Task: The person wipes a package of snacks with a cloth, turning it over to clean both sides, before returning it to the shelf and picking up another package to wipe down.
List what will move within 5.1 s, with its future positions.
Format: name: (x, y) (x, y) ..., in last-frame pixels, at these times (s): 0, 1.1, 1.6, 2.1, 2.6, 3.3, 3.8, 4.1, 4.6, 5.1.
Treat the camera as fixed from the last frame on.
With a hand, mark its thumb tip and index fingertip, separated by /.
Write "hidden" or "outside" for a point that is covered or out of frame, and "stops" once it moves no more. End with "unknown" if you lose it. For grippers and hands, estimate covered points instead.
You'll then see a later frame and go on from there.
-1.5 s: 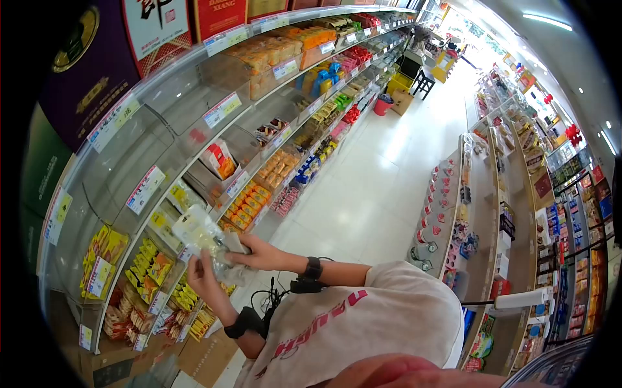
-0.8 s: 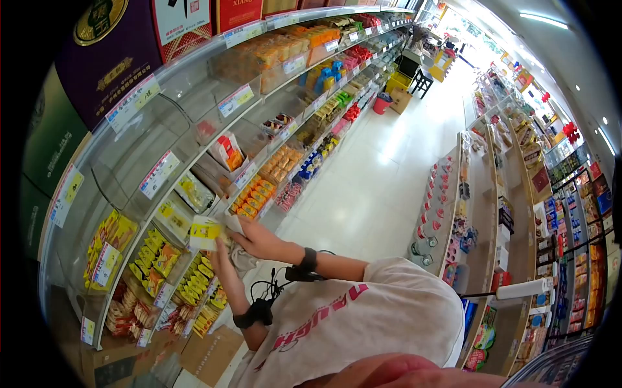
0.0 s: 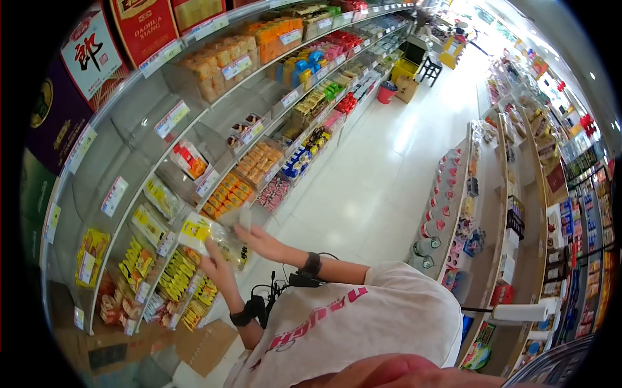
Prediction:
gray cloth: (238, 219) (178, 245) (148, 226) (151, 253) (156, 235) (159, 195) (157, 198) (150, 208) (152, 242) (134, 262)
clear snack packet with yellow label: (212, 241) (180, 261) (156, 263) (145, 234) (148, 221) stops
clear snack packet with yellow label: (161, 197) (161, 197) (161, 197) (161, 197) (161, 197) (157, 206) (153, 213) (151, 217) (142, 250) (151, 277)
left hand: (209, 241)/(215, 238) (178, 265)/(182, 260) (152, 278)/(153, 267) (137, 244)/(142, 238) (142, 224)/(135, 221) (156, 198)/(156, 198) (151, 202)/(157, 199) (136, 211)/(141, 211) (133, 247)/(138, 243) (135, 282)/(138, 270)
right hand: (237, 227)/(229, 227) (175, 254)/(174, 248) (149, 229)/(151, 223) (160, 260)/(146, 250) (162, 239)/(152, 234) (154, 193)/(156, 186) (154, 200)/(156, 195) (157, 208)/(155, 200) (147, 249)/(150, 249) (135, 266)/(127, 249)

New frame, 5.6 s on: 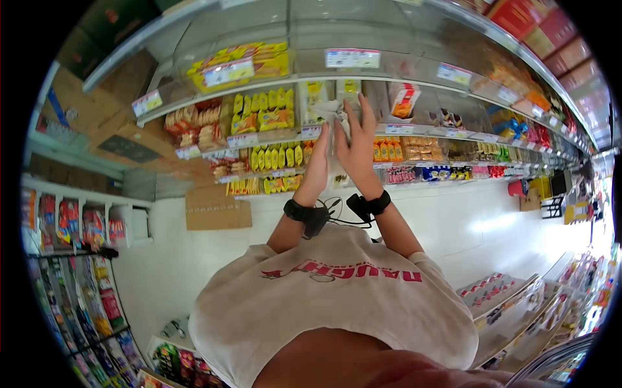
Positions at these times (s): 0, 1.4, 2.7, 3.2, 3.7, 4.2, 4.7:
gray cloth: (338, 113) (404, 136) (363, 173) (374, 163) (392, 131) (375, 128) (306, 136)
clear snack packet with yellow label: (336, 145) (387, 140) (341, 130) (355, 137) (365, 146) (348, 141) (312, 129)
left hand: (323, 127)/(336, 118) (393, 140)/(399, 138) (336, 126)/(348, 126) (349, 130)/(353, 145) (366, 161)/(368, 157) (342, 155)/(345, 151) (293, 144)/(304, 134)
right hand: (341, 124)/(348, 101) (405, 142)/(416, 120) (362, 179)/(357, 160) (369, 158)/(364, 156) (380, 140)/(376, 136) (363, 133)/(360, 129) (307, 138)/(314, 118)

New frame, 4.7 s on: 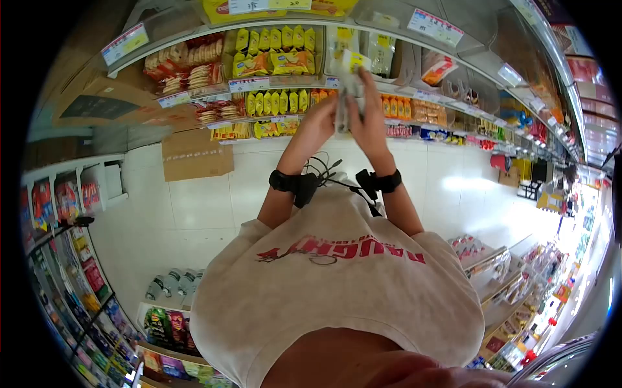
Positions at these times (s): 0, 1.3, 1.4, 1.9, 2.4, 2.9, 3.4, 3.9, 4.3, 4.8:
gray cloth: (350, 95) (375, 63) (403, 56) (391, 45) (399, 58) (407, 69) (353, 99) (357, 120) (391, 127) (450, 131)
clear snack packet with yellow label: (350, 85) (351, 47) (354, 52) (349, 45) stops
clear snack packet with yellow label: (381, 53) (381, 53) (381, 53) (375, 53) (367, 52) (358, 52) (333, 85) (328, 97) (382, 87) (422, 158)
left hand: (333, 103)/(345, 92) (365, 44)/(354, 44) (371, 41)/(362, 41) (388, 43)/(386, 48) (401, 40)/(396, 43) (355, 35)/(356, 36) (334, 69)/(336, 76) (333, 103)/(333, 93) (372, 100)/(378, 87) (454, 145)/(443, 136)
right hand: (351, 99)/(363, 77) (377, 70)/(375, 66) (402, 60)/(395, 63) (384, 45)/(383, 43) (396, 61)/(396, 59) (408, 75)/(403, 69) (343, 101)/(340, 102) (344, 117)/(342, 111) (391, 141)/(399, 109) (457, 141)/(449, 127)

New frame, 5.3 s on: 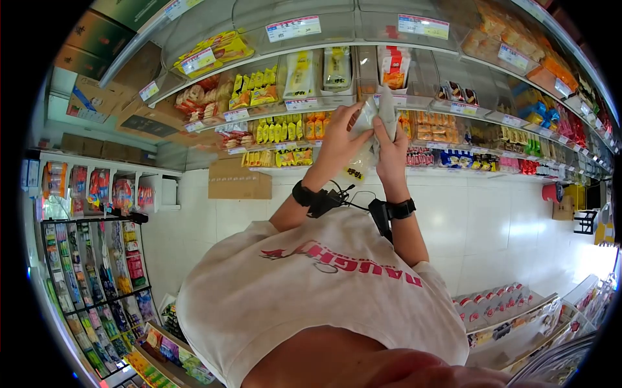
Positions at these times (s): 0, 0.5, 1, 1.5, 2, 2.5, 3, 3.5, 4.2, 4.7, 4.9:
gray cloth: (387, 111) (354, 110) (343, 100) (330, 121) (372, 99) (326, 124) (338, 109) (304, 102) (269, 111) (300, 92) (309, 93)
clear snack packet with yellow label: (361, 141) (371, 124) (351, 137) (303, 100) (302, 102) (296, 106) (306, 100) (284, 116) (284, 85) (298, 73) (300, 73)
left hand: (369, 132)/(362, 102) (342, 109)/(366, 106) (335, 111)/(355, 106) (282, 86)/(304, 79) (295, 96)/(314, 90) (283, 98)/(300, 92) (294, 115)/(300, 117) (268, 128)/(274, 135) (268, 91)/(277, 97) (300, 69)/(300, 63) (305, 70)/(308, 73)
right hand: (380, 120)/(377, 116) (354, 124)/(361, 103) (348, 106)/(355, 94) (320, 133)/(322, 112) (353, 107)/(359, 102) (319, 127)/(322, 117) (328, 113)/(330, 111) (292, 108)/(293, 106) (271, 124)/(268, 110) (289, 99)/(296, 96) (310, 96)/(320, 100)

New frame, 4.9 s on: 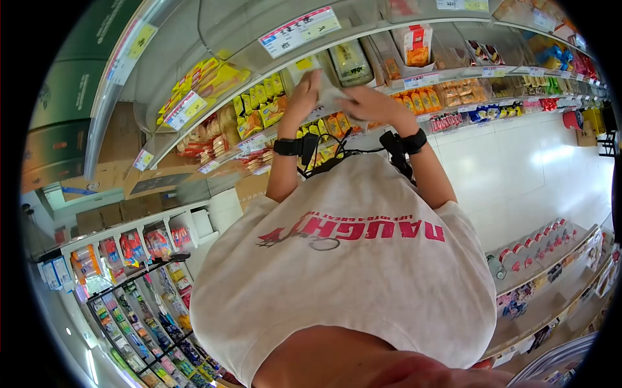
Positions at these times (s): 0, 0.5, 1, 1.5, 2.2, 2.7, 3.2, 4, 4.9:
gray cloth: (334, 100) (348, 49) (352, 56) (381, 67) (325, 133) (291, 127) (411, 96) (409, 139) (454, 136)
clear snack packet with yellow label: (350, 62) (342, 69) (332, 76) (322, 85) (280, 139) (299, 153) (393, 149) (413, 174) (431, 122)
left hand: (317, 73)/(319, 73) (344, 48)/(343, 47) (341, 52)/(345, 52) (315, 81)/(325, 79) (263, 137)/(272, 123) (273, 140)/(299, 116) (401, 153)/(397, 126) (394, 153)/(412, 126) (419, 152)/(398, 126)
right hand: (338, 104)/(349, 104) (344, 51)/(347, 55) (349, 61)/(355, 62) (386, 63)/(379, 64) (318, 132)/(320, 137) (294, 140)/(295, 110) (403, 113)/(399, 106) (416, 156)/(420, 126) (448, 152)/(446, 142)

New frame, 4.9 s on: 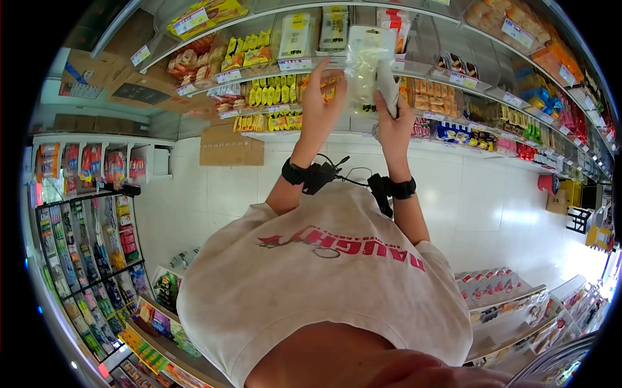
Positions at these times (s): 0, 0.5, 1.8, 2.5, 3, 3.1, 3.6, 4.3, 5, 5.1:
gray cloth: (387, 87) (327, 67) (276, 69) (296, 45) (282, 49) (286, 46) (328, 32) (323, 29) (329, 29) (329, 27)
clear snack packet with yellow label: (367, 70) (328, 63) (237, 65) (275, 49) (292, 35) (298, 33) (295, 40) stops
left hand: (343, 79)/(333, 60) (306, 69)/(330, 68) (217, 63)/(233, 55) (263, 66)/(266, 62) (279, 48)/(280, 34) (280, 45)/(283, 30) (306, 60)/(302, 44) (310, 59)/(302, 42) (318, 40)/(322, 37) (322, 35)/(326, 37)
right hand: (377, 98)/(379, 92) (323, 80)/(334, 55) (267, 79)/(273, 80) (283, 58)/(290, 55) (291, 59)/(289, 46) (299, 54)/(299, 44) (325, 27)/(332, 23) (320, 33)/(327, 24) (328, 30)/(331, 33) (327, 28)/(332, 32)

